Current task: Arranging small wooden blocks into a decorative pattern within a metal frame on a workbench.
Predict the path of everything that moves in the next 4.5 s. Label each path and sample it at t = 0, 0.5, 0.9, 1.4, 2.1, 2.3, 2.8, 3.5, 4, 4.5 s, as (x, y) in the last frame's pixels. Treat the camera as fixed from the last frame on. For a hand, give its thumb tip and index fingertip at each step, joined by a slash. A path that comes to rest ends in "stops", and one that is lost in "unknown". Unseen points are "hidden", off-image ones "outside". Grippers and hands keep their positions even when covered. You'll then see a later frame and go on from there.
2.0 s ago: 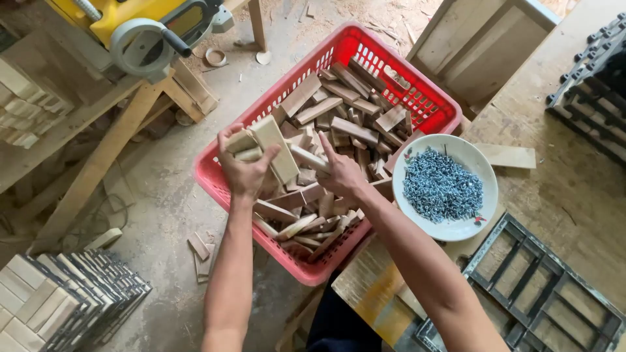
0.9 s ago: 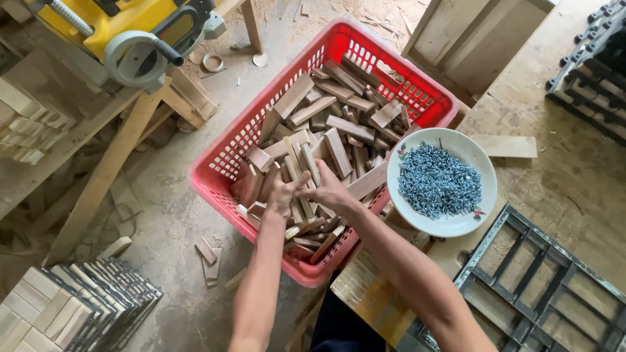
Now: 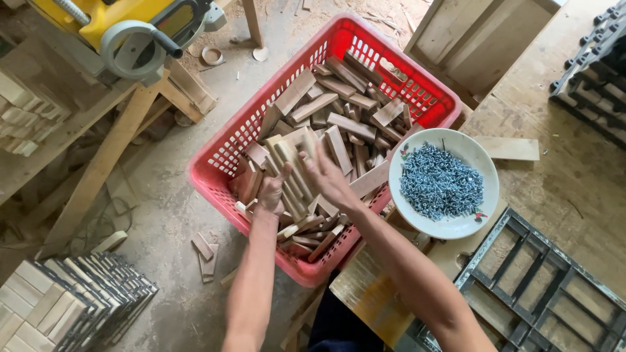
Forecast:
bunch of wooden blocks: (291, 176) (290, 172) (288, 175) (277, 189) (287, 176) (290, 176) (298, 179) (283, 173) (279, 178) (271, 177)
left hand: (297, 164)/(292, 158) (291, 161)/(276, 150) (301, 164)/(278, 151) (290, 181)/(265, 172) (297, 171)/(282, 153) (296, 173)/(283, 163) (282, 170)/(277, 158) (233, 154)/(263, 146) (227, 156)/(240, 150) (229, 162)/(247, 152)
right hand: (301, 165)/(311, 142) (305, 155)/(302, 140) (307, 150)/(287, 155) (326, 159)/(326, 183) (297, 160)/(305, 144) (296, 165)/(299, 150) (311, 160)/(313, 149) (302, 148)/(292, 147) (330, 162)/(345, 155) (316, 146)/(329, 135)

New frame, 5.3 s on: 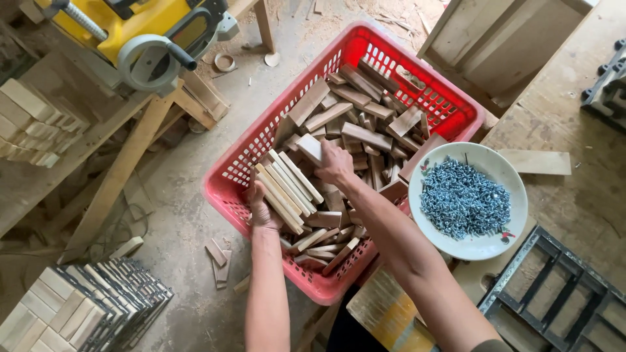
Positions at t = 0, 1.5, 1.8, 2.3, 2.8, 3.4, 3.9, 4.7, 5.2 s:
bunch of wooden blocks: (287, 189) (451, 297) (450, 303) (441, 314) (429, 300) (427, 292) (424, 293) (411, 285) (413, 287)
pale wooden block: hidden hidden hidden hidden hidden hidden (469, 325) (542, 282) (544, 265)
left hand: (247, 176)/(253, 159) (427, 342)/(433, 274) (439, 339)/(425, 313) (432, 342)/(440, 296) (451, 328)/(421, 283) (407, 261)/(384, 232) (413, 264)/(400, 237) (393, 256)/(393, 234) (389, 261)/(392, 242)
right hand: (316, 173)/(321, 151) (433, 319)/(472, 270) (439, 326)/(463, 279) (435, 338)/(455, 292) (429, 306)/(453, 266) (467, 302)/(499, 283) (448, 321)/(480, 299) (555, 277)/(570, 258) (515, 259)/(543, 262)

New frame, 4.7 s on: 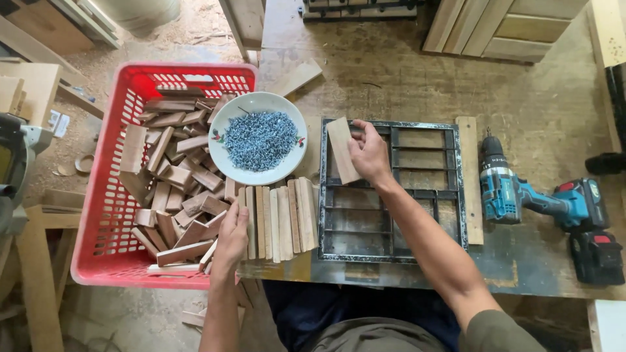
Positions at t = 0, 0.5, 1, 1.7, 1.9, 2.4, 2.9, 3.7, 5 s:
pale wooden block: (342, 151) (337, 139) (355, 141) (337, 144) (336, 148) (340, 150) stops
tan wooden block: hidden hidden hidden hidden hidden hidden (307, 213) (368, 169) (357, 153)
left hand: (240, 210)/(240, 195) (240, 216)/(237, 201) (249, 218)/(245, 205) (238, 215)/(237, 206) (243, 215)/(239, 206) (244, 215)/(242, 207) (211, 202)/(213, 193) (257, 208)/(249, 193) (258, 213)/(248, 196)
right hand: (351, 141)/(354, 121) (325, 149)/(346, 136) (354, 135)/(354, 128) (322, 153)/(338, 129) (321, 156)/(336, 135) (321, 150)/(332, 118) (297, 187)/(286, 169) (378, 149)/(351, 150) (347, 145)/(351, 123)

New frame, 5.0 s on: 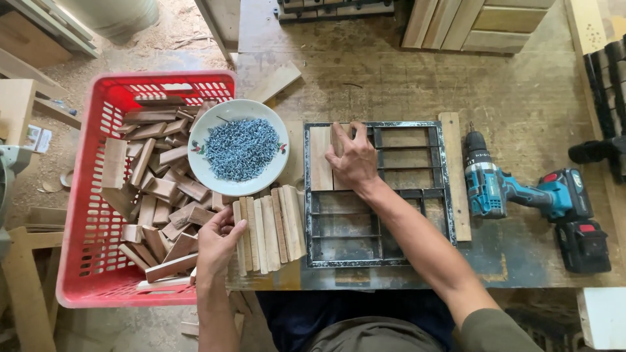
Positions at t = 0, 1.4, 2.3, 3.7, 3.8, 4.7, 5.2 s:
streaked wooden block: hidden (360, 171) (366, 156) stops
pinkish wooden block: hidden hidden hidden (292, 223) (293, 226) (373, 165) (385, 140)
yellowish wooden block: hidden hidden hidden (238, 219) (239, 216) (252, 210) (321, 204)
left hand: (244, 223)/(233, 206) (256, 220)/(239, 206) (253, 221)/(234, 200) (248, 226)/(228, 212) (247, 224)/(231, 211) (271, 204)/(246, 193) (327, 173)/(323, 177)
right hand: (331, 149)/(333, 127) (371, 162)/(342, 163) (354, 161)/(361, 146) (287, 237)/(287, 186) (286, 231)/(287, 191) (377, 159)/(387, 158) (388, 158)/(388, 137)

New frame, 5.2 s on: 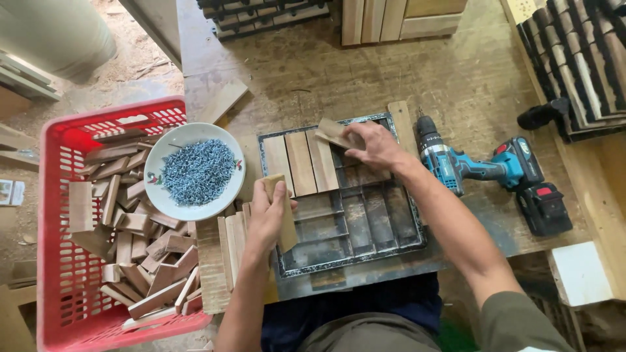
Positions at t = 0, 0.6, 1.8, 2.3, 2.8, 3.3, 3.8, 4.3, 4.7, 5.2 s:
pinkish wooden block: (340, 137) (352, 132) (353, 131) (358, 130) (347, 125) (316, 199) (308, 205) stops
light brown wooden block: hidden hidden hidden hidden hidden hidden hidden (270, 231) (269, 232) (282, 185)
yellowish wooden block: (282, 212) (283, 210) (285, 211) (287, 208) (282, 204) (261, 240) hidden hidden hidden hidden
left hand: (281, 180)/(281, 185) (277, 179)/(281, 183) (280, 181)/(282, 183) (277, 178)/(280, 180) (268, 175)/(272, 174) (290, 239)/(262, 215) (261, 233)/(213, 225) (242, 241)/(209, 249) (236, 253)/(208, 243) (227, 243)/(204, 246)
right hand: (346, 154)/(342, 134) (361, 142)/(349, 126) (364, 143)/(351, 132) (339, 159)/(325, 133) (338, 134)/(326, 127) (315, 209)/(305, 189) (290, 216)/(280, 209) (299, 225)/(277, 210) (285, 235)/(268, 235) (293, 175)/(282, 167)

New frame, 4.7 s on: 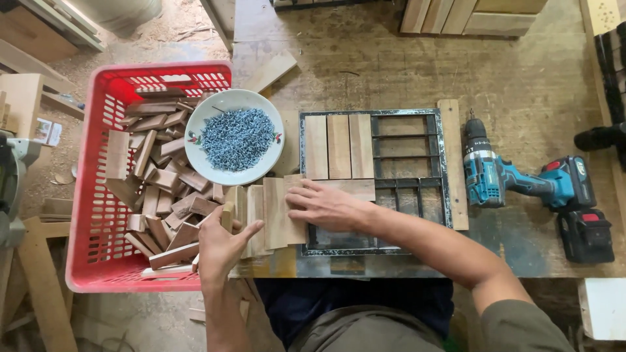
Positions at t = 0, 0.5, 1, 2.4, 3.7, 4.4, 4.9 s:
bunch of wooden blocks: (256, 219) (255, 220) (259, 217) (276, 218) (276, 219) (266, 221) (269, 216)
light brown wooden block: (294, 209) (319, 165) (360, 159) (405, 186) (435, 214) stops
beige wooden block: hidden hidden hidden (294, 211) (294, 211) (295, 211) (333, 176)
left hand: (260, 224)/(235, 209) (252, 213)/(229, 212) (267, 217)/(243, 210) (284, 218)/(246, 195) (289, 220)/(247, 195) (284, 205)/(244, 187) (330, 155)/(338, 144)
right hand: (309, 215)/(293, 213) (331, 156)/(320, 147) (377, 146)/(357, 135) (409, 191)/(406, 144) (421, 210)/(431, 180) (295, 215)/(292, 187) (329, 203)/(343, 159)

